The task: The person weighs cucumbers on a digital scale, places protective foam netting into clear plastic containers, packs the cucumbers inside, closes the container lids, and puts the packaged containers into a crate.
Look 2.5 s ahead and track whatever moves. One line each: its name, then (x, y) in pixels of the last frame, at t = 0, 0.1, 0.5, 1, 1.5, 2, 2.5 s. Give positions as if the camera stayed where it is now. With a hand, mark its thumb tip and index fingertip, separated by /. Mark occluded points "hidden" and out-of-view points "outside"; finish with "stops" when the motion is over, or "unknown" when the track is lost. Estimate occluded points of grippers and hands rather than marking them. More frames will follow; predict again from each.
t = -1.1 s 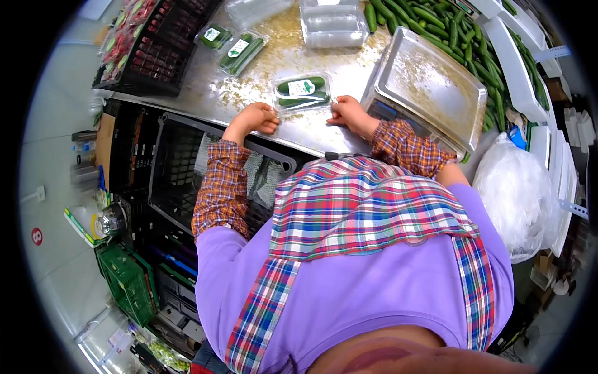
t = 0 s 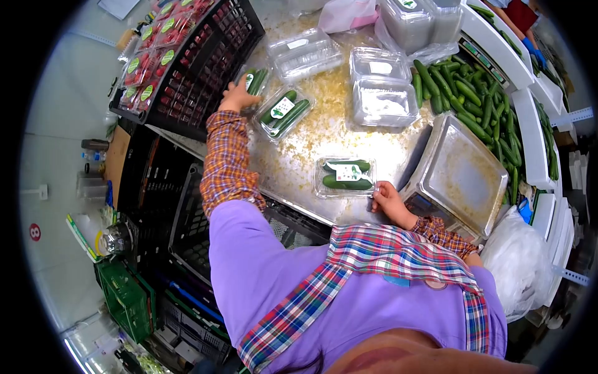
clear labeled cucumber pack: (346, 176) (346, 176) (345, 179) (346, 179) (350, 162) (309, 122) (320, 130)
clear labeled cucumber pack: (284, 111) (284, 111) (280, 113) (262, 113) stops
clear labeled cucumber pack: (252, 82) (247, 90) (238, 97) stops
left hand: (258, 100)/(242, 76) (246, 112)/(237, 84) (298, 117)/(289, 90) (282, 117)/(268, 91) (358, 189)/(364, 154) (323, 141)/(318, 114) (377, 128)/(382, 114)
right hand: (374, 193)/(373, 186) (374, 192)/(373, 186) (373, 195)/(373, 188) (373, 196)/(373, 189) (376, 177)/(377, 166) (394, 208)/(388, 201) (474, 245)/(472, 238)

